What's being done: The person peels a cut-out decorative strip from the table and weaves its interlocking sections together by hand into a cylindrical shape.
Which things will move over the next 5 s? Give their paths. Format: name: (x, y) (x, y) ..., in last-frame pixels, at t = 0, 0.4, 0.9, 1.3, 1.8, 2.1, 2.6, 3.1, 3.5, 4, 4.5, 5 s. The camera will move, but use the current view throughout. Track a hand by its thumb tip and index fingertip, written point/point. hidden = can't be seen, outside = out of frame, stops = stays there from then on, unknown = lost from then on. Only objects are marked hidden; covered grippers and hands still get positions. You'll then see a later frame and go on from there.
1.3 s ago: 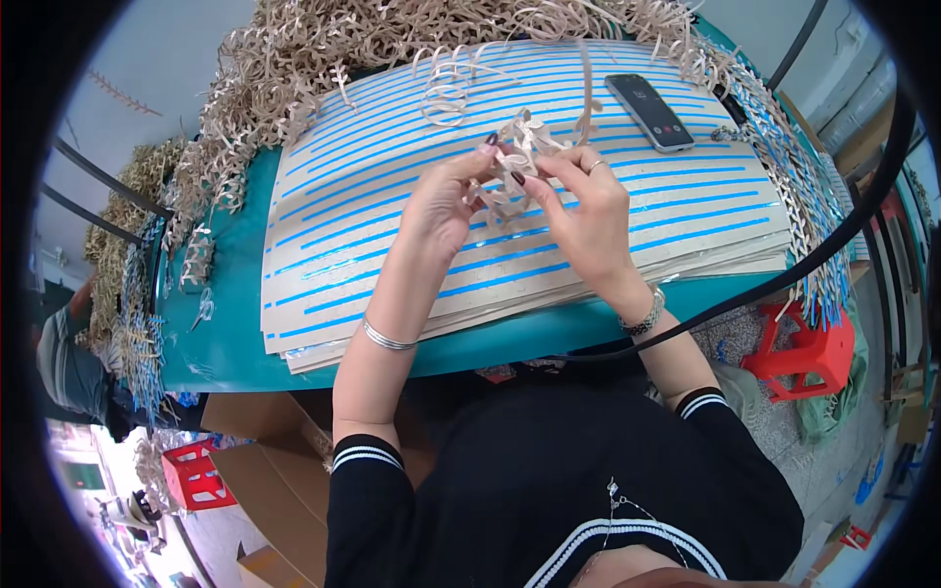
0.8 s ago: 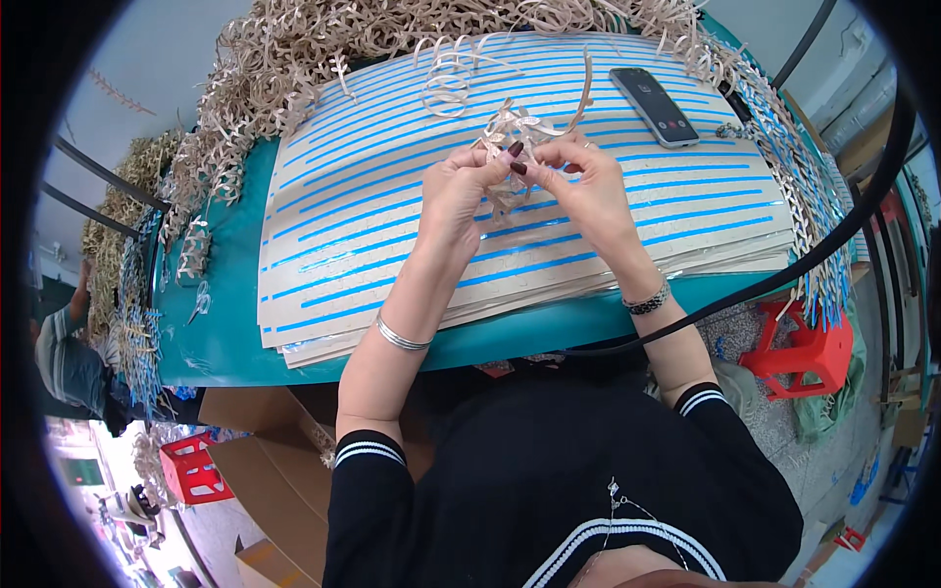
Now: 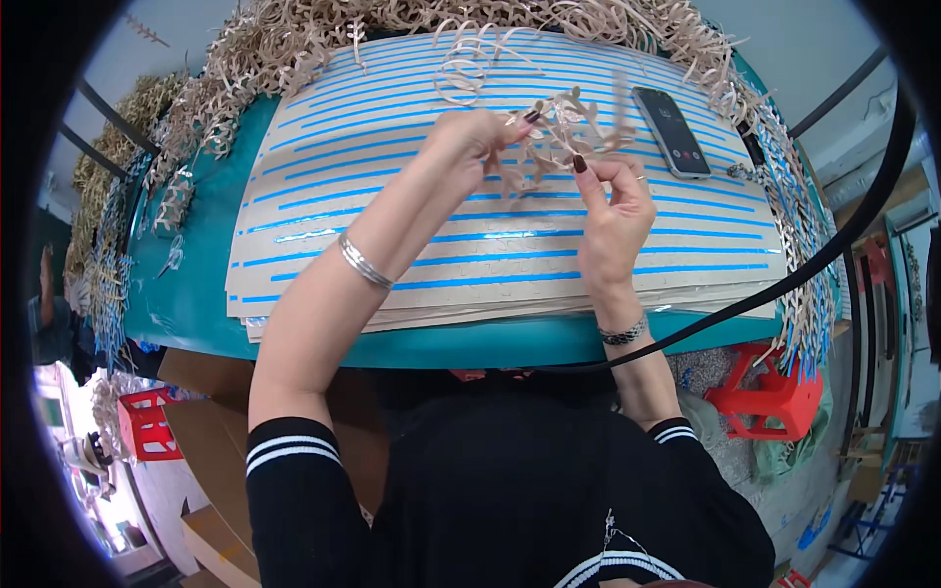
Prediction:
coiled beige leaf-pattern strip: (550, 140) (547, 136) (534, 153) (536, 159) (545, 155) (543, 150) (545, 152) (547, 154) (520, 126) (526, 130) (533, 142) (533, 143)
left hand: (531, 125)/(526, 122) (534, 99)/(532, 117) (514, 155)/(504, 140) (526, 141)/(510, 137) (539, 139)/(541, 146) (536, 131)/(536, 127) (540, 136)/(528, 130) (538, 146)/(535, 158) (503, 103)/(502, 109) (494, 99)/(497, 105) (516, 134)/(509, 150) (506, 140)/(506, 140)
right hand: (575, 167)/(580, 170) (596, 142)/(584, 136) (566, 142)/(551, 142) (574, 136)/(557, 138) (586, 150)/(572, 145) (586, 144)/(575, 141) (535, 164)/(550, 140) (545, 166)/(546, 163) (542, 174)/(540, 171) (572, 153)/(566, 147) (575, 145)/(557, 139) (574, 149)/(560, 150)

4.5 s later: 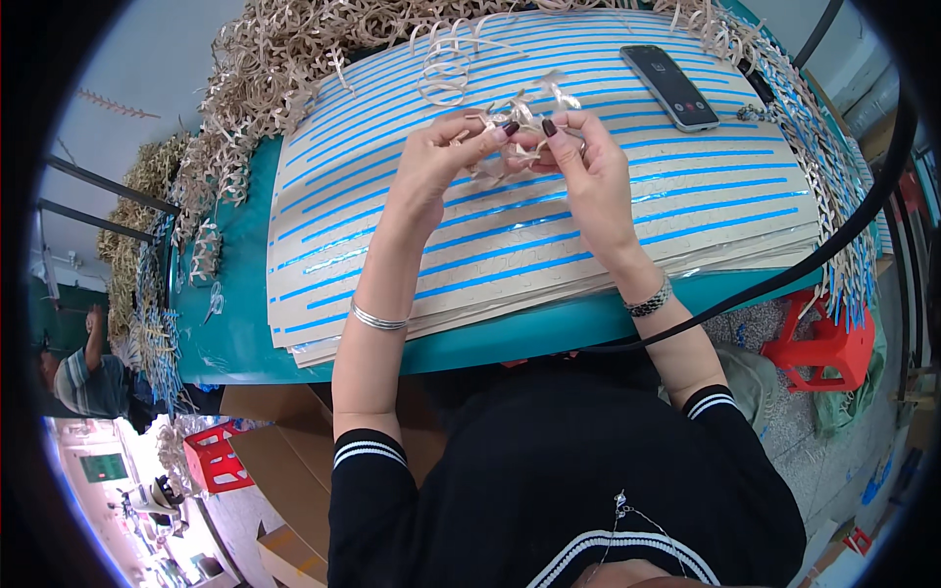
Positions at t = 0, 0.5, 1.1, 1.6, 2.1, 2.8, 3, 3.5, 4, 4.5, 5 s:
coiled beige leaf-pattern strip: (520, 132) (521, 134) (512, 126) (530, 163) (528, 184) (535, 165) (533, 165) (528, 146) (545, 144) (543, 149) (461, 108)
small beige strip scrap: hidden hidden hidden hidden hidden hidden hidden hidden (589, 185) (593, 194) (589, 240)
left hand: (500, 129)/(502, 144) (495, 136)/(497, 135) (471, 125)/(471, 129) (478, 139)/(487, 139) (527, 159)/(552, 148) (450, 137)/(463, 116) (491, 202)/(497, 174) (506, 171)/(516, 160) (526, 166)/(537, 149) (533, 145)/(538, 139) (448, 102)/(453, 95)
right hand: (560, 126)/(543, 124) (561, 131)/(548, 135) (572, 149)/(562, 145) (582, 141)/(576, 132) (591, 144)/(578, 142) (579, 191)/(571, 175) (581, 190)/(569, 176) (572, 188)/(550, 178) (568, 194)/(561, 181) (568, 200)/(568, 196) (583, 252)/(589, 255)

